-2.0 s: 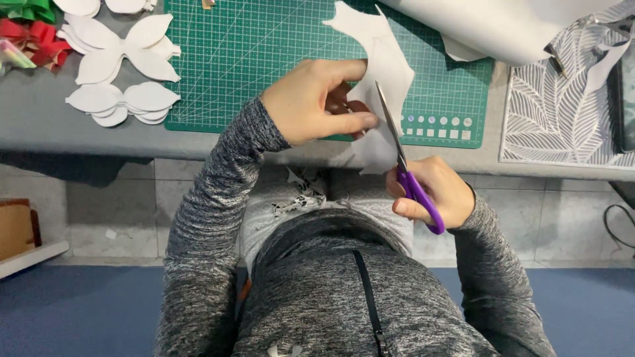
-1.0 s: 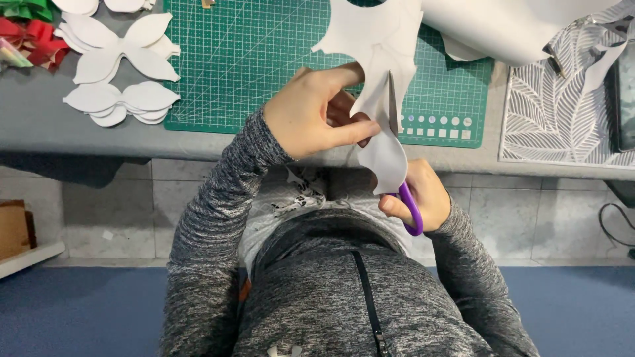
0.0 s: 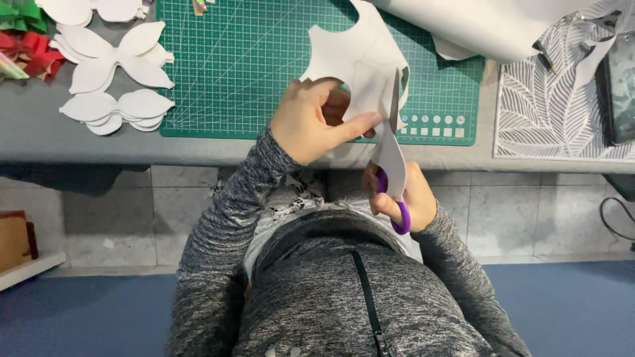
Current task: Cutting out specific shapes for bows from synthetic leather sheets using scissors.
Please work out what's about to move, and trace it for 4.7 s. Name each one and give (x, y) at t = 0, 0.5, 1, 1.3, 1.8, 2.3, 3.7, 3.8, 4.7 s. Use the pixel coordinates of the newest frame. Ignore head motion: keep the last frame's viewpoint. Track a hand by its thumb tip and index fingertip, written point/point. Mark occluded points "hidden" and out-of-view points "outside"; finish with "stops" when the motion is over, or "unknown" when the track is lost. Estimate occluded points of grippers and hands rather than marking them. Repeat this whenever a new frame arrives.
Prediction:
white synthetic leather bow piece: (371, 94) (374, 96) (373, 102) (373, 103) (369, 102) (375, 103) (372, 110) (372, 108) (371, 114)
left hand: (373, 123)/(352, 107) (372, 125)/(354, 91) (374, 137)/(359, 105) (372, 136)/(365, 108) (374, 131)/(361, 98) (377, 135)/(354, 112) (376, 141)/(363, 102) (376, 136)/(365, 103) (373, 139)/(373, 92)
right hand: (377, 203)/(380, 192) (374, 202)/(371, 190) (379, 206)/(367, 184) (378, 205)/(370, 188) (369, 202)/(373, 203) (381, 207)/(363, 191) (379, 203)/(368, 190) (376, 203)/(364, 186) (380, 207)/(369, 190)

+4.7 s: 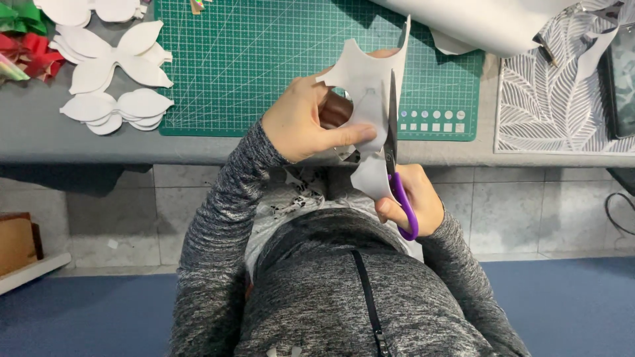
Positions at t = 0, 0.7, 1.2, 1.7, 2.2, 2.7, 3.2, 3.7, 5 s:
purple-handled scissors: (393, 164) (390, 161) (387, 161) (383, 160) (384, 163) (387, 164) (386, 158) (386, 156) (379, 151)
white synthetic leather bow piece: (368, 111) (365, 114) (360, 114) (356, 110) (359, 114) (359, 115) (359, 119) (357, 118) (361, 122)
left hand: (371, 137)/(370, 89) (377, 129)/(386, 53) (365, 135)/(380, 52) (362, 117)/(352, 123) (361, 127)/(350, 128) (361, 124)/(352, 127) (362, 131)/(352, 128) (361, 127)/(350, 124) (364, 126)/(365, 121)
right hand: (378, 205)/(367, 188) (382, 206)/(377, 192) (380, 208)/(386, 200) (368, 208)/(380, 192) (375, 209)/(385, 196) (377, 211)/(391, 197) (381, 210)/(390, 190) (378, 207)/(389, 189) (363, 190)/(363, 188)

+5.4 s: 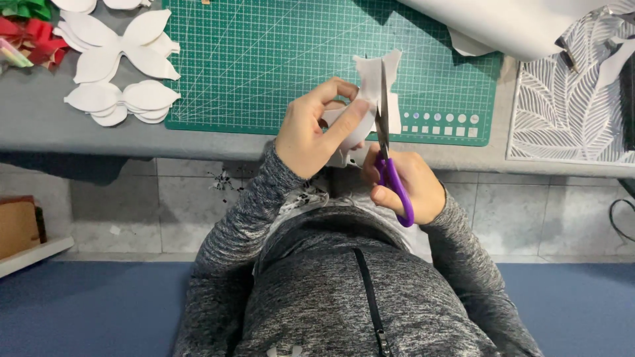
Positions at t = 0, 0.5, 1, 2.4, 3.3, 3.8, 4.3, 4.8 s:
purple-handled scissors: (385, 151) (393, 143) (397, 144) (381, 74) (438, 79) (386, 162) (389, 152) (391, 150)
white synthetic leather bow piece: (364, 113) (350, 121) (349, 119) (325, 111) (376, 91) (371, 84) (385, 79) (385, 79)
left hand: (363, 109)/(360, 101) (365, 117)/(354, 109) (367, 117)/(358, 111) (335, 124)/(325, 109) (369, 111)/(372, 104) (368, 102)/(364, 96) (378, 113)/(373, 110) (378, 113)/(375, 110)
right hand: (370, 197)/(380, 181) (389, 199)/(400, 176) (385, 195)/(407, 180) (350, 118)/(360, 112) (388, 108)/(394, 112) (370, 208)/(374, 191) (367, 198)/(376, 177) (366, 197)/(379, 178)

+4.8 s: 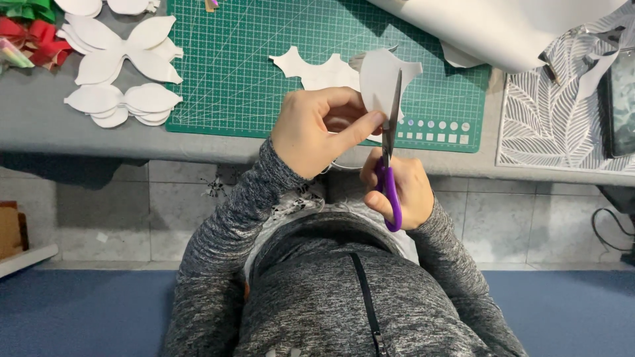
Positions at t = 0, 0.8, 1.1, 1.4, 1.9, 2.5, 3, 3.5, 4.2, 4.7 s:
purple-handled scissors: (388, 155) (395, 150) (398, 148) (399, 148) (400, 150) (399, 147) (399, 153) stops
white synthetic leather bow piece: (383, 85) (388, 80) (384, 73) (382, 69) (383, 69) (383, 72) (379, 74) (381, 73) (377, 73) (385, 80)
left hand: (376, 118)/(373, 115) (388, 116)/(374, 59) (390, 120)/(364, 49) (392, 119)/(359, 39) (388, 116)/(356, 31) (391, 119)/(367, 32) (388, 122)/(374, 34) (386, 118)/(369, 38) (381, 118)/(367, 32) (383, 123)/(378, 38)
right hand: (364, 201)/(375, 182) (373, 197)/(377, 182) (378, 198)/(375, 178) (382, 196)/(376, 180) (379, 197)/(384, 187) (384, 198)/(381, 181) (382, 201)/(387, 190) (383, 203)/(383, 182) (378, 207)/(386, 191) (383, 206)/(387, 188)

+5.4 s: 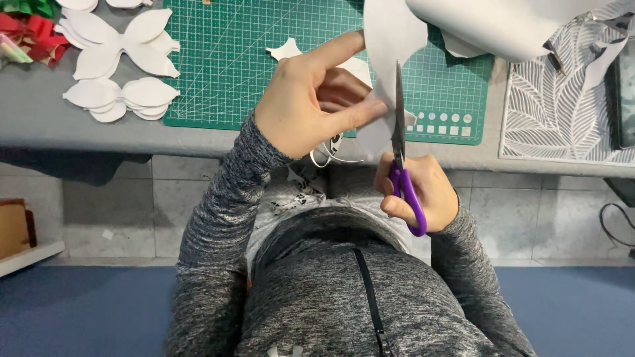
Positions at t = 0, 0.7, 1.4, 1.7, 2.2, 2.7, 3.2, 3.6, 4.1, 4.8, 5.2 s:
purple-handled scissors: (399, 155) (400, 153) (400, 149) (399, 151) (401, 153) (400, 152) (397, 149) (398, 148) (401, 148) (401, 144) (406, 138)
white synthetic leather bow piece: (386, 77) (391, 82) (399, 88) (399, 88) (398, 92) (395, 91) (390, 97) (392, 100) (394, 100) (396, 100) (409, 99)
left hand: (382, 113)/(381, 32) (379, 117)/(382, 36) (379, 125)/(394, 38) (378, 127)/(393, 39) (378, 129)/(392, 47) (384, 114)/(389, 38) (386, 113)/(381, 103) (385, 121)/(384, 111) (388, 120)/(390, 107) (392, 106)/(390, 98) (403, 107)/(402, 96)
right hand: (381, 207)/(390, 191) (384, 208)/(396, 190) (393, 209)/(392, 186) (388, 208)/(395, 185) (387, 209)/(401, 191) (379, 206)/(381, 188) (371, 199)/(380, 183) (370, 199)/(377, 182) (374, 197)/(381, 186) (373, 196)/(380, 181) (383, 192)/(379, 171)

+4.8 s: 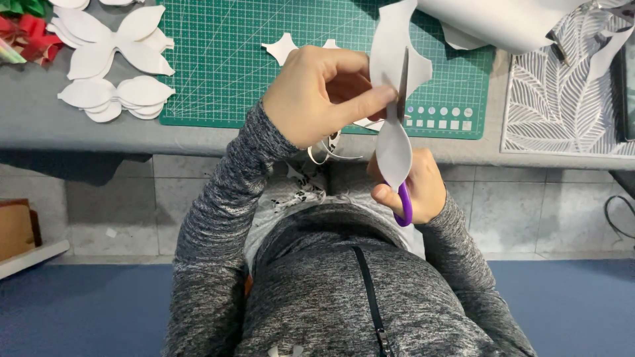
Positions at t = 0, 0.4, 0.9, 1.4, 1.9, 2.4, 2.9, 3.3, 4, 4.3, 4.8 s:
white synthetic leather bow piece: (394, 95) (407, 95) (404, 94) (401, 95) (400, 103) (395, 105) (391, 106) (385, 106) (384, 115) (382, 115) (383, 123)
left hand: (389, 102)/(388, 93) (400, 103)/(400, 91) (397, 100)/(397, 86) (397, 96)/(394, 86) (397, 104)/(394, 92) (397, 99)/(389, 88) (396, 111)/(381, 106) (390, 113)/(377, 108) (391, 110)/(383, 103) (390, 112)/(383, 104) (393, 111)/(390, 108)
right hand: (371, 194)/(379, 178) (381, 189)/(378, 168) (384, 190)/(380, 172) (379, 191)/(382, 176) (389, 190)/(386, 175) (381, 192)/(377, 171) (389, 191)/(385, 176) (380, 197)/(385, 186) (377, 192)/(387, 178) (373, 191)/(388, 179) (384, 197)/(389, 180)

